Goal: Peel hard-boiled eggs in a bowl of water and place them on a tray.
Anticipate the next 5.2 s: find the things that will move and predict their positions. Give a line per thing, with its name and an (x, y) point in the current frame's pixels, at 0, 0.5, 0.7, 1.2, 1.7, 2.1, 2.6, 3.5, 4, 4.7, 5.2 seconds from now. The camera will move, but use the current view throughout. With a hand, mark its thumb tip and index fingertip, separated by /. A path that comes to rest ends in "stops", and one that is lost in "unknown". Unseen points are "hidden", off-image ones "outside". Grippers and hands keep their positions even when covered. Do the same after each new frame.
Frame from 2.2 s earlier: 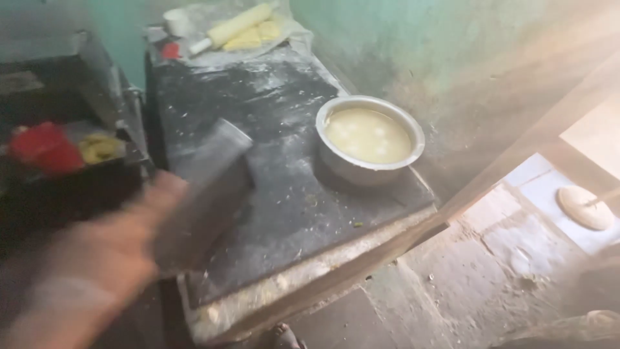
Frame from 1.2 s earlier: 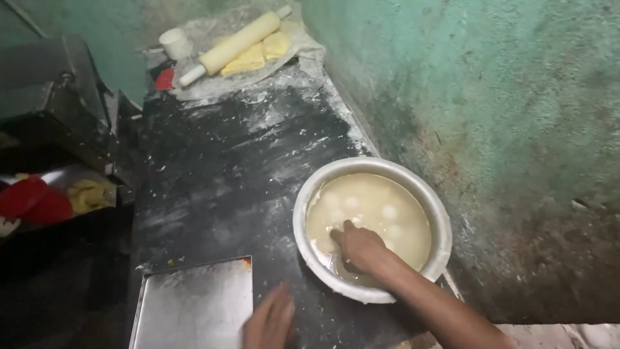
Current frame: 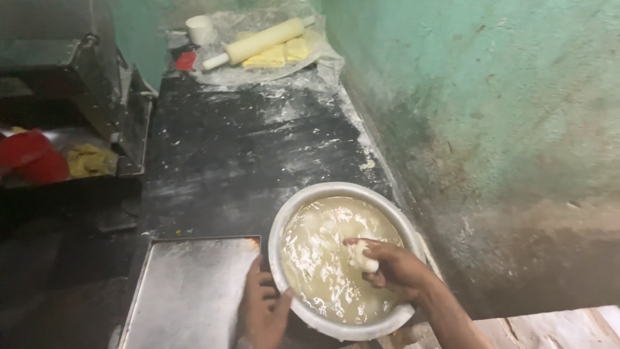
white hard-boiled egg: (365, 257) (367, 275) (363, 274) (350, 271) (334, 270) (358, 301) (337, 254) (337, 256) (339, 259) (338, 254) (338, 271)
left hand: (295, 292)/(263, 258) (266, 303)/(255, 280) (260, 307)/(254, 286) (322, 274)/(326, 251) (329, 259)/(336, 255) (324, 277)/(315, 244) (341, 260)/(343, 248) (344, 253)/(346, 243) (342, 253)/(350, 241) (342, 260)/(341, 235) (331, 281)/(338, 253)
right hand: (359, 263)/(346, 251) (375, 279)/(365, 264) (387, 275)/(377, 262) (345, 282)/(343, 264) (344, 273)/(339, 252) (361, 298)/(360, 277) (341, 272)/(351, 262) (353, 261)/(344, 246) (352, 261)/(345, 251) (355, 257)/(355, 235) (343, 266)/(342, 255)

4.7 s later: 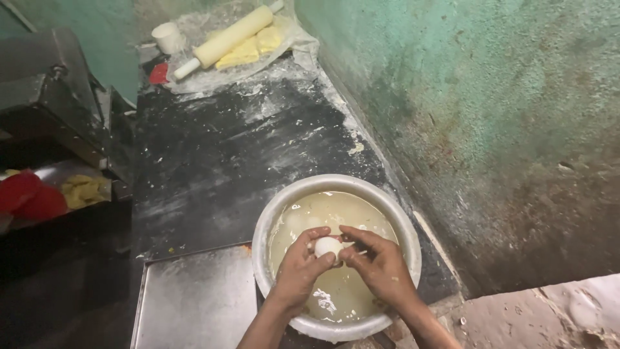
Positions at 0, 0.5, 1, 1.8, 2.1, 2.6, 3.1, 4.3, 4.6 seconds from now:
white hard-boiled egg: (327, 249) (332, 266) (344, 255) (335, 260) (341, 262) (334, 256) (336, 262) (343, 264) (329, 266)
left hand: (332, 255)/(329, 229) (327, 277)/(331, 247) (345, 264)/(340, 238) (334, 265)/(338, 246) (335, 270)/(338, 246) (333, 256)/(335, 243) (336, 260)/(335, 242) (339, 264)/(342, 246) (328, 264)/(330, 247)
right hand: (344, 251)/(343, 227) (336, 260)/(333, 249) (352, 251)/(351, 241) (342, 253)/(337, 247) (342, 253)/(342, 249) (340, 265)/(338, 245) (347, 258)/(344, 251) (348, 245)/(345, 255) (359, 260)/(354, 240)

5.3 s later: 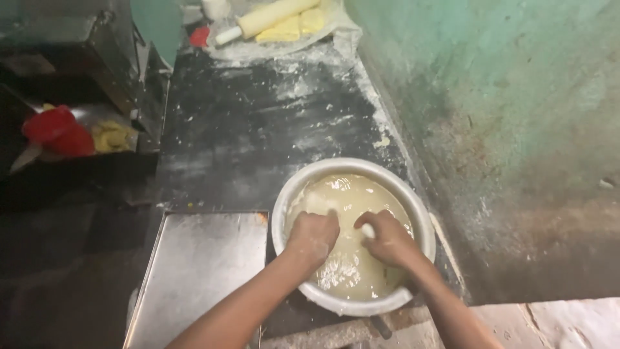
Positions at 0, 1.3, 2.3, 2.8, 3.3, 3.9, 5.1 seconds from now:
white hard-boiled egg: (368, 231) (357, 227) hidden hidden (182, 294) (239, 284) (239, 284)
white hard-boiled egg: hidden hidden hidden hidden (367, 226) (362, 231) (356, 234)
left hand: (320, 240)/(322, 234) (352, 227)/(353, 210) (349, 246)/(353, 219) (206, 307)/(216, 288) (231, 281)/(221, 268) (357, 225)/(366, 216) (348, 228)/(357, 217)
right hand: (370, 244)/(363, 225) (378, 221)/(376, 195) (395, 249)/(381, 225) (344, 223)/(333, 201) (375, 220)/(370, 217) (356, 249)/(364, 217) (362, 232)/(363, 216)

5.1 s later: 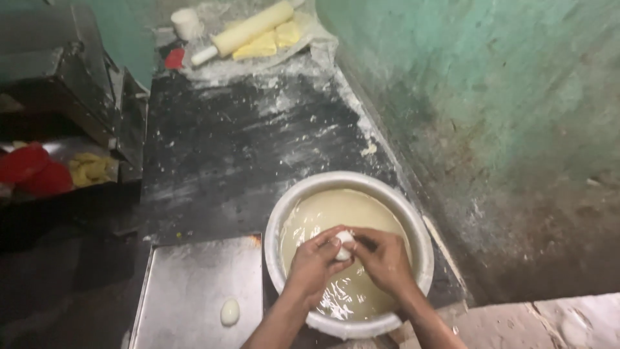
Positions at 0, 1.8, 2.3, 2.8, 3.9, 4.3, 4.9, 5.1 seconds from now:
rectangular metal tray: (201, 301) (201, 301) (201, 301) (201, 301) (201, 301) (201, 301) (201, 301) (203, 328)
white hard-boiled egg: (343, 245) (350, 245) (357, 232) (319, 248) (341, 250) hidden hidden hidden
right hand: (349, 242)/(349, 226) (347, 231)/(347, 234) (343, 229)/(338, 228) (330, 253)/(325, 242) (366, 234)/(365, 213) (352, 245)/(343, 225) (276, 234)/(266, 217) (243, 267)/(221, 265)

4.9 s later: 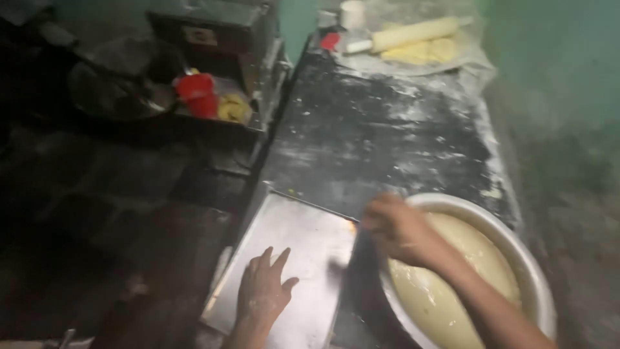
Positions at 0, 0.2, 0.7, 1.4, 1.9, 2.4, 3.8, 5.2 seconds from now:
rectangular metal tray: (286, 271) (283, 285) (280, 275) (324, 255) stops
white hard-boiled egg: hidden hidden hidden hidden (475, 300) hidden (441, 274) (436, 283)
left hand: (287, 281)/(282, 260) (233, 274)/(227, 254) (237, 285)/(231, 266) (366, 275)/(367, 258) (412, 272)/(418, 260) (421, 274)/(427, 259) (436, 268)/(443, 258) (436, 276)/(447, 266)
right hand: (374, 234)/(371, 215) (320, 250)/(301, 239) (447, 288)/(443, 259) (394, 300)/(380, 267) (476, 281)/(470, 267) (398, 314)/(411, 313) (455, 276)/(456, 262) (451, 275)/(445, 266)

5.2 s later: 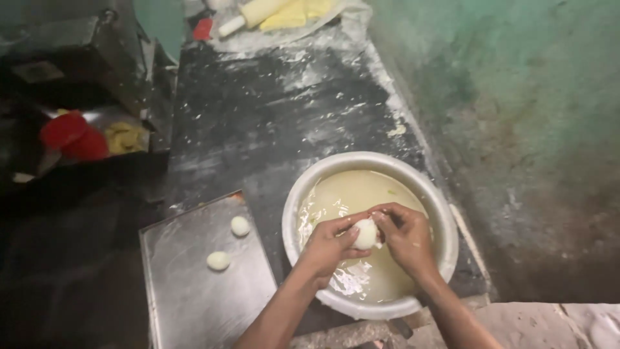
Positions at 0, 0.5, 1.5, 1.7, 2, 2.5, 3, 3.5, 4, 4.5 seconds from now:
white hard-boiled egg: (364, 234) (364, 227) (362, 227) (358, 217) (356, 214) (361, 224) (350, 213) (327, 225) (301, 238) hidden
left hand: (360, 228)/(370, 214) (352, 217)/(365, 213) (354, 218)/(365, 210) (352, 215)/(359, 206) (340, 210)/(354, 195) (351, 217)/(363, 199) (337, 204)/(350, 206) (298, 251)/(292, 218) (264, 287)/(267, 274) (199, 255)/(186, 240)
right hand: (376, 220)/(370, 214) (375, 217)/(369, 213) (372, 213)/(370, 215) (366, 218)/(365, 206) (403, 208)/(401, 197) (366, 234)/(362, 198) (392, 248)/(381, 233) (371, 220)/(357, 195) (305, 240)/(295, 213) (357, 253)/(343, 236)

